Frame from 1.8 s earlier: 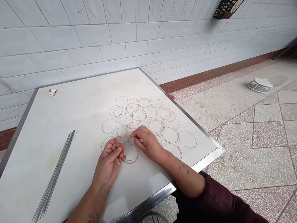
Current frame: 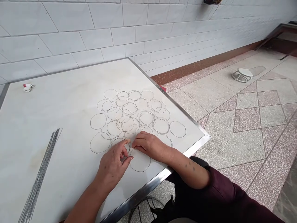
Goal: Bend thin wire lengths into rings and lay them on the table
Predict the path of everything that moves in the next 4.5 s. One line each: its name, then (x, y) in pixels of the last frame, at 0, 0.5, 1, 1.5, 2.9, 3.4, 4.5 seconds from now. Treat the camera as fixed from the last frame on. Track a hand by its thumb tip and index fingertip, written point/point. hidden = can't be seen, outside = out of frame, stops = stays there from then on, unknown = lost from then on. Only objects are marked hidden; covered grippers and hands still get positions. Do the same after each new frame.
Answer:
left hand: (131, 157)/(132, 142) (134, 164)/(134, 143) (134, 162)/(132, 142) (133, 160)/(131, 141) (131, 154)/(122, 136) (132, 153)/(124, 137) (130, 154)/(128, 138)
right hand: (135, 146)/(133, 150) (137, 147)/(135, 148) (136, 148)/(134, 149) (138, 152)/(135, 156) (134, 152)/(132, 150) (133, 155)/(132, 151) (133, 153)/(130, 154)

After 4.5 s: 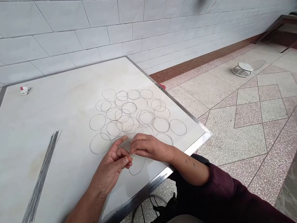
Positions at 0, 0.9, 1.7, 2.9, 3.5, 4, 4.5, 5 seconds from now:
thin wire ring: (136, 162) (136, 160) (136, 157) (129, 150) (121, 147) (117, 147) stops
left hand: (130, 155)/(127, 138) (132, 160)/(127, 141) (128, 158)/(122, 141) (122, 154)/(114, 139) (113, 148)/(104, 136) (112, 148)/(103, 137) (110, 148)/(103, 138) (109, 147)/(102, 139)
right hand: (133, 154)/(130, 154) (133, 151)/(131, 151) (131, 151)/(129, 143) (132, 138)/(129, 137) (132, 148)/(127, 138) (128, 151)/(129, 143) (124, 155)/(128, 143) (120, 152)/(129, 144)

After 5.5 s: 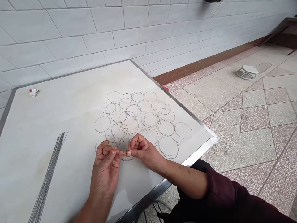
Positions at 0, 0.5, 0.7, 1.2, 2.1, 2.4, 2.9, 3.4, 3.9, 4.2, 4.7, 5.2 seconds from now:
thin wire ring: (124, 149) (126, 150) (127, 149) (131, 149) (130, 148) (140, 154) (145, 162) (143, 161) (144, 161) (143, 163) (151, 159) (149, 155)
left hand: (116, 150)/(107, 143) (119, 150)/(110, 142) (121, 150)/(113, 141) (124, 151)/(117, 142) (121, 148)/(120, 143) (113, 146)/(112, 141) (112, 183)/(110, 174) (116, 199)/(110, 188) (126, 190)/(121, 175) (132, 177)/(128, 162) (132, 175)/(128, 162) (130, 175)/(126, 164)
right hand: (128, 154)/(133, 147) (132, 142)/(130, 142) (135, 138)/(129, 137) (129, 163)/(127, 132) (129, 165)/(130, 133) (136, 171)/(137, 140) (137, 177)/(143, 148) (137, 175)/(142, 147) (137, 174)/(143, 151) (137, 175)/(142, 153) (153, 157)/(152, 150) (153, 145)/(155, 145)

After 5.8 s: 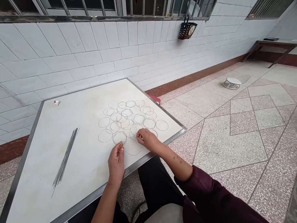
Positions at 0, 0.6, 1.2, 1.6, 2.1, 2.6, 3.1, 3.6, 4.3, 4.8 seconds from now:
thin wire ring: (133, 146) (132, 153) (132, 158) (132, 159) (135, 166) (131, 164) (127, 162) (122, 161) (126, 157) (128, 156)
left hand: (123, 148)/(122, 143) (122, 152)/(124, 150) (123, 154)/(126, 154) (125, 156)/(128, 159) (127, 162)/(128, 163) (125, 163)/(124, 164) (119, 161)/(118, 165) (115, 162)/(114, 166) (119, 162)/(120, 164) (122, 163)/(123, 165)
right hand: (138, 138)/(138, 138) (133, 145)/(129, 145) (131, 149)/(127, 150) (128, 155)/(124, 154) (128, 158)/(126, 160) (127, 165)/(123, 151) (124, 177)/(123, 147) (120, 178)/(122, 148) (121, 179)/(123, 144) (125, 179)/(125, 142)

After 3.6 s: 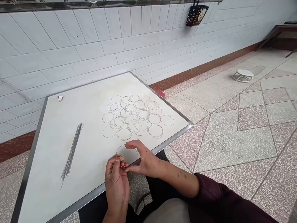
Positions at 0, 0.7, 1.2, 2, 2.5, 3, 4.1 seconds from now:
thin wire ring: (128, 156) (131, 153) (133, 151) (127, 151) (126, 151) (127, 153) (136, 162)
left hand: (120, 158)/(119, 161) (125, 157)/(126, 160) (127, 158)/(128, 161) (120, 157)/(121, 159) (120, 158)/(120, 161) (120, 155)/(121, 157) (128, 160)/(132, 165)
right hand: (126, 173)/(127, 144) (127, 174)/(128, 139) (131, 174)/(130, 137) (138, 148)/(136, 148) (136, 147)/(135, 147) (134, 149)/(135, 150) (132, 159)/(131, 160)

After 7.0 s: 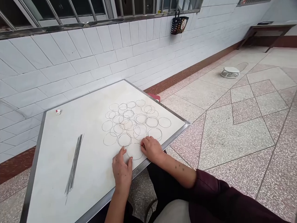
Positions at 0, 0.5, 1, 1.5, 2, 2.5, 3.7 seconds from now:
thin wire ring: (135, 151) (136, 152) (134, 152) (140, 154) (145, 150) (138, 146) (122, 133)
left hand: (129, 157)/(124, 147) (130, 158)/(126, 147) (126, 152)/(128, 146) (132, 150)/(135, 148) (135, 147)/(139, 147) (129, 143)/(132, 145) (115, 132)/(117, 133)
right hand: (142, 146)/(142, 146) (140, 145)/(140, 144) (138, 144)/(134, 145) (137, 144)/(134, 147) (140, 143)/(137, 144) (133, 140)/(130, 143) (123, 146)/(116, 122)

